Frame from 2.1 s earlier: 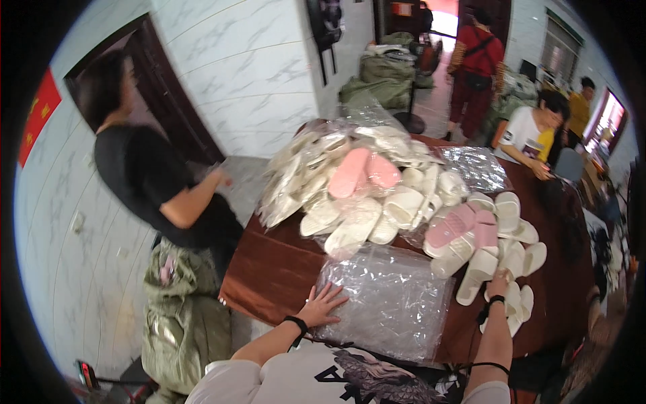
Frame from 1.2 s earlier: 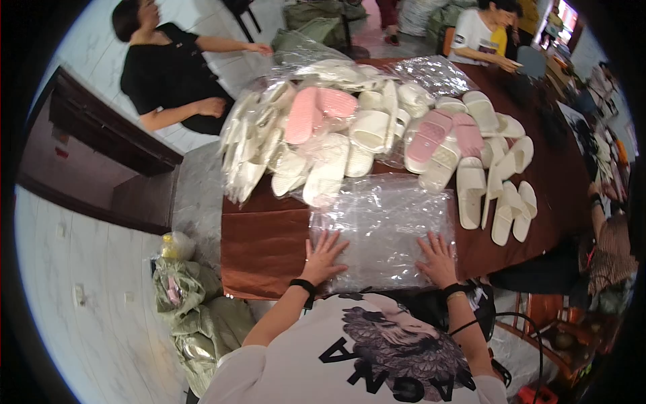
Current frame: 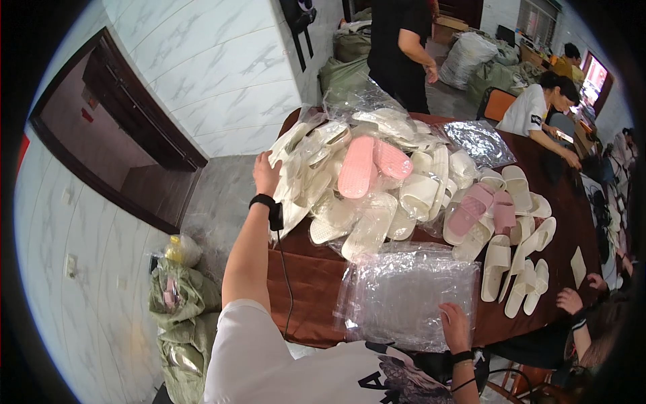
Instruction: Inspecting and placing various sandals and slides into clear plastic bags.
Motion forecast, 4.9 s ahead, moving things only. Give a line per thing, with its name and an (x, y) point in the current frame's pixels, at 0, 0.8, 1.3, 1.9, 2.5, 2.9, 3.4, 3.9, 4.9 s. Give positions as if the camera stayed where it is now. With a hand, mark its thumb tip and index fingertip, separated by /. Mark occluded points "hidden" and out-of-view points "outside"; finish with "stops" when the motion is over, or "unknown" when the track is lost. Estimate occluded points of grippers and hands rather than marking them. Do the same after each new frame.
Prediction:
pair of white slides: (290, 141) (277, 141) (405, 248) (414, 308) (415, 306) (411, 305) (408, 304) (421, 307) (423, 304)
clear plastic bag: (292, 138) (279, 137) (396, 232) (410, 304) (411, 304) (409, 302) (406, 304) (421, 303) (421, 300)
left hand: (278, 162)/(269, 152) (254, 151)/(253, 153) (360, 274)/(370, 266) (339, 297)/(336, 286) (336, 298)/(341, 295) (340, 295)/(356, 301) (344, 304)/(352, 302) (383, 310)/(400, 291) (414, 310)/(415, 299)
right hand: (443, 315)/(443, 307) (432, 318)/(430, 313) (418, 278)/(403, 265) (434, 317)/(435, 306) (444, 309)/(444, 302) (452, 303)/(448, 300) (454, 303)/(462, 292) (444, 318)/(455, 303) (450, 318)/(455, 302)

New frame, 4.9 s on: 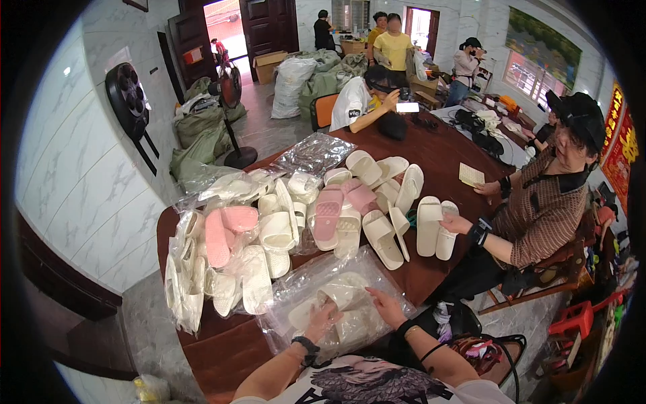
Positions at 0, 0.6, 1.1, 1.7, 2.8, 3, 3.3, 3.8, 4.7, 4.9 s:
pair of white slides: (341, 308) (341, 307) (341, 306) (239, 341) (233, 348) stops
left hand: (342, 317)/(338, 308) (337, 323)/(339, 309) (334, 317)/(338, 307) (227, 358)/(228, 345) (290, 330)/(293, 317) (315, 341)/(311, 321) (318, 350)/(312, 329) (317, 353)/(311, 333) (320, 336)/(317, 310) (325, 335)/(315, 307)
right hand: (375, 302)/(369, 288) (375, 303)/(368, 291) (375, 305)/(368, 292) (377, 302)/(372, 288) (383, 294)/(374, 283) (382, 296)/(372, 285) (383, 290)/(381, 277) (391, 289)/(393, 291) (377, 292)/(369, 276) (369, 294)/(365, 272)

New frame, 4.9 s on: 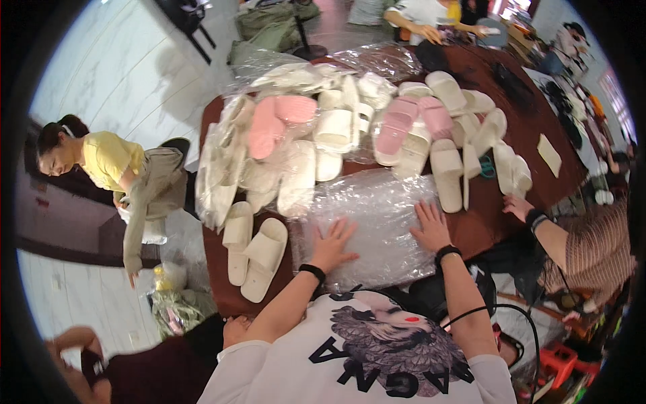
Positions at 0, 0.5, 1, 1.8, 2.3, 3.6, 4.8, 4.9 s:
pair of white slides: (254, 249) (254, 249) (257, 245) (250, 243) (398, 171) (491, 167) stops
pair of white slides: (286, 77) (286, 77) (286, 77) (286, 77) (286, 77) (286, 77) (315, 79) (341, 93)
clear plastic bag: (273, 69) (273, 69) (273, 69) (273, 69) (273, 69) (283, 73) (305, 80) (330, 92)
left hand: (355, 258)/(355, 226) (362, 257)/(361, 225) (253, 253)/(244, 248) (234, 246)/(239, 251) (397, 157)/(396, 160) (256, 79)/(244, 73) (287, 36)/(292, 38) (287, 29)/(296, 31)
right hand: (415, 230)/(419, 204) (425, 254)/(425, 229) (430, 249)/(429, 232) (427, 254)/(427, 239) (419, 257)/(421, 241) (440, 255)/(442, 240) (444, 248)/(448, 233) (435, 232)/(443, 211)

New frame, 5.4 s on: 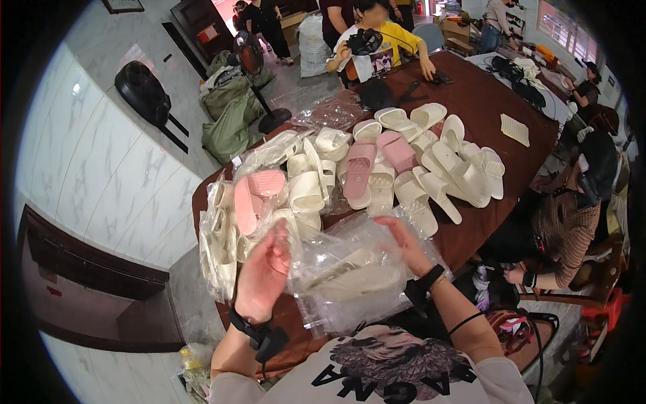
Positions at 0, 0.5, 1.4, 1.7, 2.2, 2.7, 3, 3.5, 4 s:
pair of white slides: (351, 278) (351, 280) (369, 276) (365, 279) (365, 278) (368, 278) (371, 278) (375, 278) (377, 272)
clear plastic bag: (341, 271) (349, 273) (359, 272) (364, 273) (363, 270) (363, 270) (365, 271) (371, 270) (372, 264)
left hand: (266, 233)/(281, 221) (271, 276)/(276, 252) (278, 288)/(278, 284) (304, 294)/(308, 294) (289, 305)/(306, 300) (327, 317)/(328, 299) (344, 307)/(337, 286) (356, 308)/(344, 282) (356, 287)/(346, 266)
right hand: (381, 243)/(378, 220) (408, 228)/(405, 231) (411, 246)/(410, 243) (409, 253)/(410, 245) (414, 255)/(416, 243) (414, 259)/(415, 245) (413, 260)/(413, 246) (418, 269)/(422, 254) (417, 266)/(414, 253)

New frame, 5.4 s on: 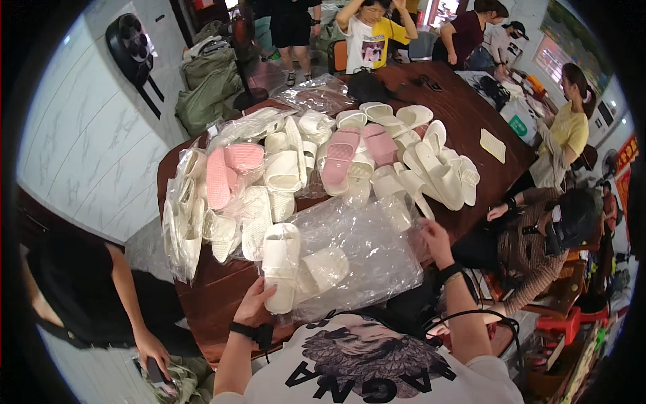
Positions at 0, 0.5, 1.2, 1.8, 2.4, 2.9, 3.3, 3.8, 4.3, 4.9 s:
pair of white slides: (298, 269) (243, 226) (400, 140) stops
clear plastic bag: (353, 258) (346, 253) (344, 255) (333, 256) (333, 256) (333, 256) (333, 256) (333, 256) (333, 256) hidden
pair of pink slides: (230, 170) (230, 170) (230, 170) (230, 170) (230, 170) (230, 170) (230, 170) (241, 160) (275, 174) (330, 226)
clear plastic bag: (232, 174) (232, 174) (232, 174) (232, 174) (232, 174) (232, 174) (232, 174) (244, 163) (274, 179) (325, 234)
left hand: (281, 286)/(283, 273) (231, 260)/(232, 251) (321, 190)/(313, 169) (329, 282)/(324, 253) (312, 299)/(306, 270) (282, 266)/(277, 253) (230, 207)/(219, 187) (242, 190)/(224, 177) (225, 188)/(231, 182) (272, 249)/(288, 244)
right hand: (424, 231)/(422, 222) (425, 250)/(424, 241) (416, 251)/(414, 246) (371, 246)/(361, 226) (384, 259)/(379, 241) (400, 261)/(397, 250) (398, 268)/(394, 261) (375, 258)/(370, 252) (337, 242)/(317, 227) (375, 204)/(370, 199)

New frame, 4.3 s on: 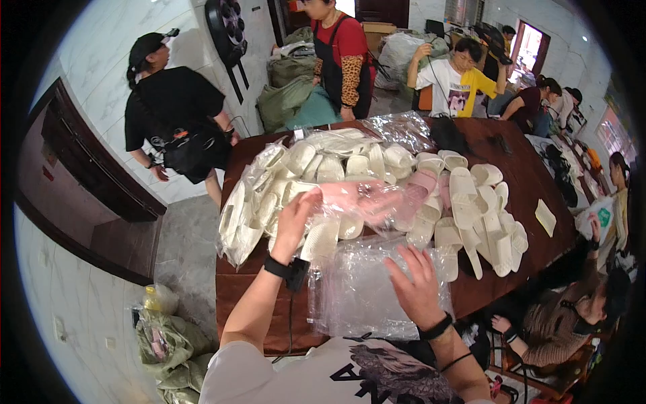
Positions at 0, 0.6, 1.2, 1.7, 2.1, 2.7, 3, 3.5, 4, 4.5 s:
pair of pink slides: (358, 200) (392, 262) (382, 300) (379, 299) (380, 300) (349, 299) (306, 284) (292, 265) (310, 272) (308, 266)
clear plastic bag: (355, 204) (385, 268) (379, 297) (378, 293) stops
left hand: (311, 198)/(315, 194) (333, 267)/(347, 267) (334, 298)/(332, 299) (344, 306)/(342, 307) (350, 314)/(352, 303) (313, 293)/(316, 284) (271, 286)/(274, 277) (257, 283)/(257, 271) (288, 285)/(277, 276) (267, 263)/(267, 259)
right hand: (401, 278)/(389, 259) (439, 252)/(435, 247) (418, 298)/(422, 289) (414, 296)/(425, 281) (411, 295)/(421, 278) (433, 297)/(446, 283) (440, 296)/(452, 283) (440, 299)/(452, 285) (438, 302)/(450, 288) (431, 303)/(443, 290)

